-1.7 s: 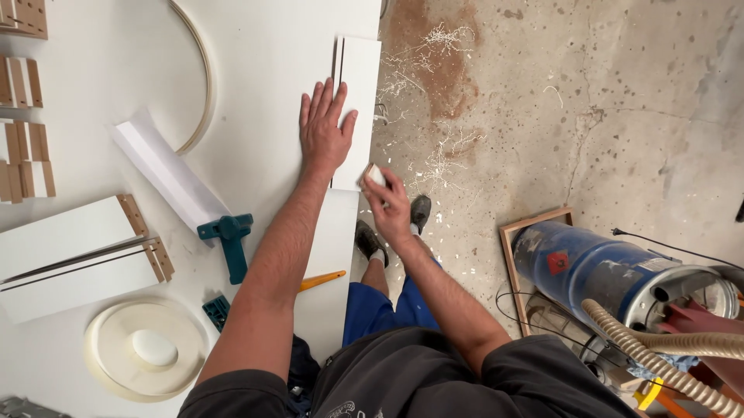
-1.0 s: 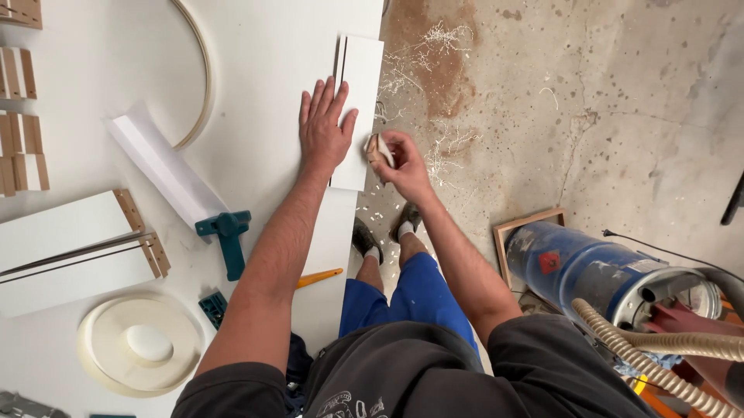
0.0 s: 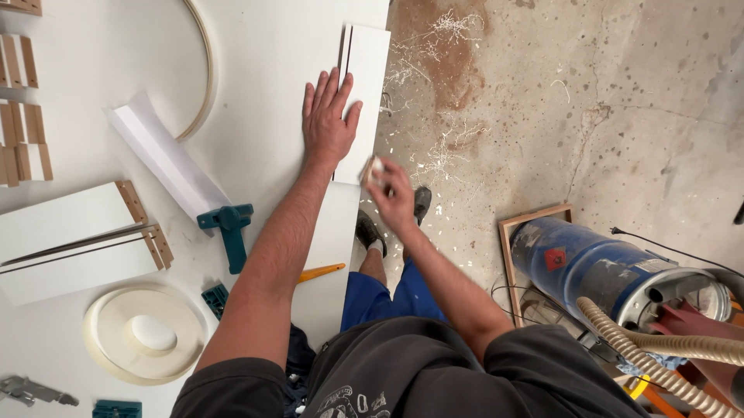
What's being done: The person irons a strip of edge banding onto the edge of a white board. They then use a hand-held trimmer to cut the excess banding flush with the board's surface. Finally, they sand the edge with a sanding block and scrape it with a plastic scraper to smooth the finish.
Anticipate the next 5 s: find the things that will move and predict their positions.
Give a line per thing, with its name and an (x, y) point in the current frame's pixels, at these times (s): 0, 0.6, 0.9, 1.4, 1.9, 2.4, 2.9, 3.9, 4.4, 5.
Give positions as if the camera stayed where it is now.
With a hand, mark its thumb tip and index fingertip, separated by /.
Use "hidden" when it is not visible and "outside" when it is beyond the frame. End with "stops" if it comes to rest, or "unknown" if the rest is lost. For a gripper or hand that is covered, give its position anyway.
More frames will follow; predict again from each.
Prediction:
white grooved board: (363, 103) (362, 104) (363, 103) (359, 105) (361, 106) (358, 104) (360, 105) (359, 106) (453, 167) (413, 119)
wooden sanding block: (373, 172) (376, 138) (373, 142) (387, 46) (381, 71) (361, 159) (360, 171) (340, 234) stops
left hand: (359, 102)/(350, 74) (358, 102)/(349, 75) (357, 101)/(349, 75) (353, 99)/(352, 74) (352, 98)/(351, 75) (343, 97)/(347, 73) (345, 99)/(348, 75) (347, 96)/(348, 74) (453, 178)/(423, 162) (417, 132)/(403, 133)
right hand: (367, 184)/(372, 172) (367, 151)/(373, 141) (364, 155)/(368, 146) (378, 57)/(387, 50) (371, 83)/(377, 71) (359, 155)/(362, 153) (352, 185)/(354, 176) (355, 171)/(370, 158) (480, 145)/(463, 138) (422, 218)/(415, 204)

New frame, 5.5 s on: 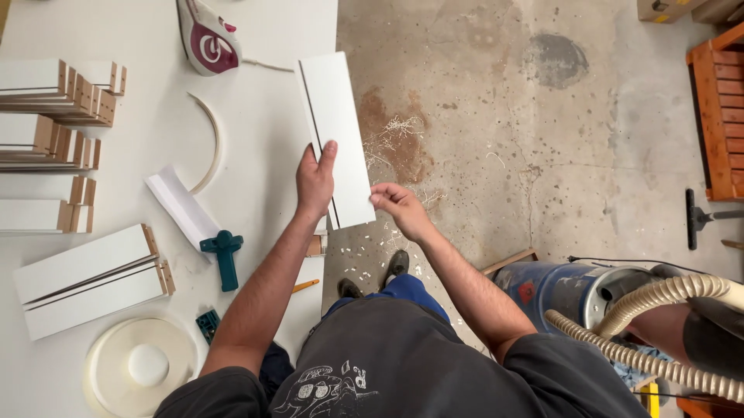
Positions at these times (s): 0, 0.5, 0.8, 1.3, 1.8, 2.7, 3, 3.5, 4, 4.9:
white grooved board: (338, 140) (364, 200) (348, 211) (334, 170) (323, 164) stops
wooden sanding block: (316, 244) (316, 244) (316, 244) (316, 244) (316, 244) (306, 236) (317, 223) (335, 199) (333, 202) (323, 198)
left hand: (331, 141)/(334, 149) (359, 200)/(357, 204) (343, 198)/(348, 208) (324, 164)/(315, 152) (324, 162)/(307, 148) (321, 158)/(315, 141) stops
right hand: (372, 199)/(367, 188) (386, 132)/(384, 136) (371, 198)/(345, 189) (338, 167)/(341, 168) (329, 154)/(329, 161) (293, 250)/(296, 250) (312, 235)/(313, 228) (330, 210)/(334, 200) (332, 213)/(331, 197) (329, 210)/(324, 196)

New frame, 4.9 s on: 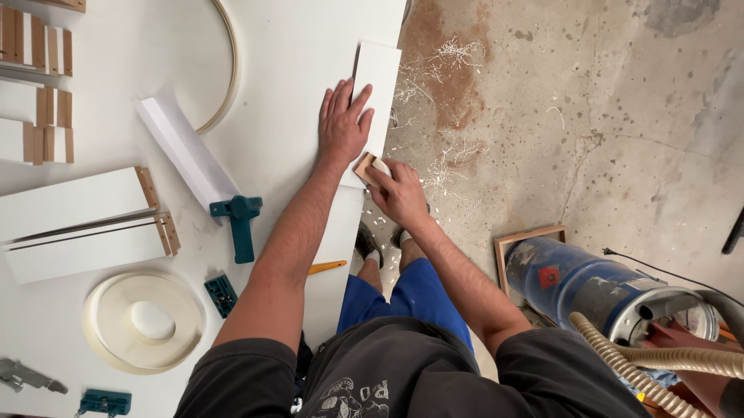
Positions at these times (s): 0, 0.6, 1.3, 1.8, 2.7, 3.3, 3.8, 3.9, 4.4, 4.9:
wooden sanding block: (369, 170) (366, 169) (405, 183) (429, 191) (420, 192) (411, 203) (415, 191) (408, 191) (379, 191) (375, 188)
left hand: (370, 109)/(370, 86) (372, 109)/(370, 87) (387, 123)/(366, 86) (426, 182)/(422, 166) (419, 197)/(420, 178) (409, 198)/(402, 179) (403, 154)/(393, 139) (377, 111)/(363, 87) (373, 111)/(365, 83) (367, 108)/(365, 85)
right hand: (373, 186)/(370, 169) (356, 187)/(368, 172) (416, 171)/(415, 174) (414, 206)/(425, 190) (415, 213)/(417, 192) (404, 214)/(414, 193) (409, 199)/(418, 178) (402, 197)/(410, 180) (373, 201)/(377, 188) (365, 199)/(371, 185)

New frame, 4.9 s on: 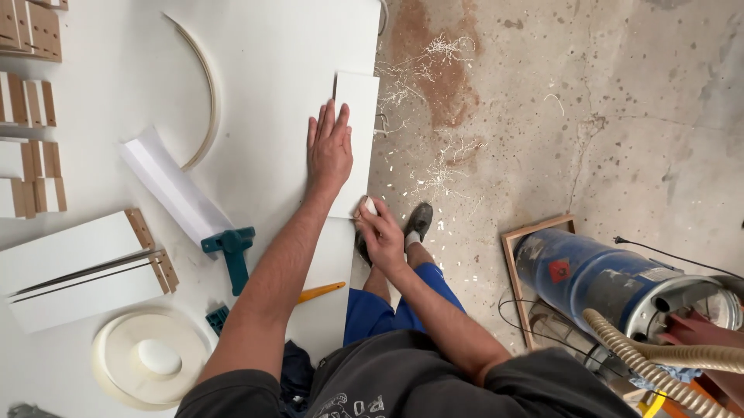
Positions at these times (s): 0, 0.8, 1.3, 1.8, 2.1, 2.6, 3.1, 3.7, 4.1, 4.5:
wooden sanding block: (365, 209) (375, 149) (386, 77) (373, 183) (369, 197) (375, 141) (381, 122) (333, 250) stops
orange plastic scraper: (316, 291) (316, 291) (316, 291) (316, 291) (316, 291) (316, 291) (316, 291) (316, 291) (315, 305) (367, 246)
right hand: (355, 222)/(359, 207) (365, 165)/(368, 159) (378, 92)/(381, 76) (365, 196)/(365, 183) (359, 208)/(360, 195) (363, 159)/(364, 144) (373, 135)/(372, 128) (308, 272)/(310, 276) (324, 315)/(325, 303) (367, 248)/(365, 255)

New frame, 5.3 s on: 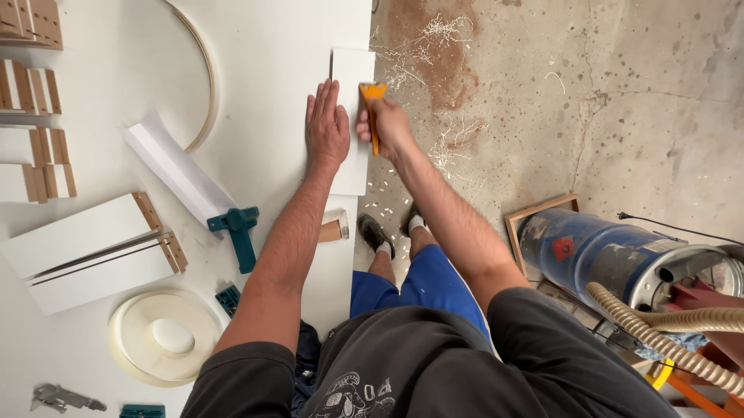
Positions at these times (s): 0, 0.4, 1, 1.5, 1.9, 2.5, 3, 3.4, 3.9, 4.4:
wooden sanding block: (334, 226) (334, 226) (334, 226) (335, 217) (333, 234) (373, 143) (377, 93) (377, 61) (368, 109) (363, 162)
orange plastic scraper: (373, 108) (426, 71) (309, 283) (320, 273) stops
right hand: (372, 99)/(367, 106) (419, 72)/(410, 82) (301, 284)/(310, 276) (328, 229)/(324, 240) (338, 247)/(332, 238) (365, 158)/(362, 146) (372, 110)/(373, 96) (370, 80)/(370, 65) (366, 118)/(358, 114) (365, 178)/(357, 165)

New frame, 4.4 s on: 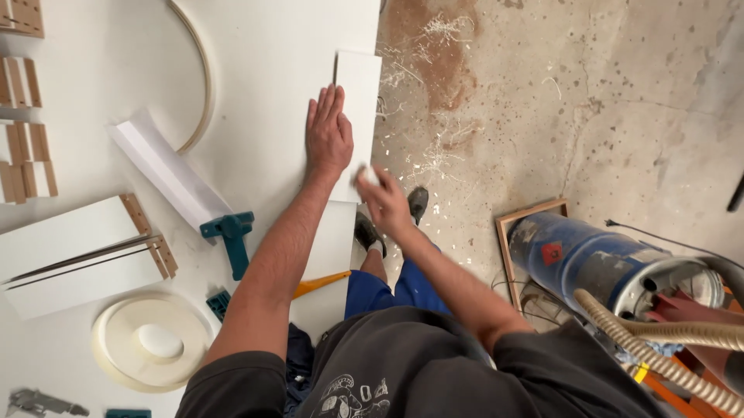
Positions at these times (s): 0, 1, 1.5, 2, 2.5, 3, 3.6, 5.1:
white grooved board: (355, 127) (355, 129) (354, 126) (352, 128) (354, 126) (354, 126) (452, 171) outside
wooden sanding block: (366, 178) (374, 53) (365, 154) (369, 117) (366, 151) (333, 244) stops
left hand: (343, 114)/(342, 88) (341, 114)/(342, 89) (335, 116)/(340, 90) (334, 116)/(340, 90) (333, 117)/(340, 92) (336, 112)/(340, 88) (458, 161)/(430, 159) outside
right hand: (365, 191)/(359, 178) (369, 70)/(364, 52) (358, 159)/(361, 164) (363, 130)/(365, 110) (358, 159)/(366, 160) (357, 210)/(362, 203) (484, 160)/(460, 161) outside

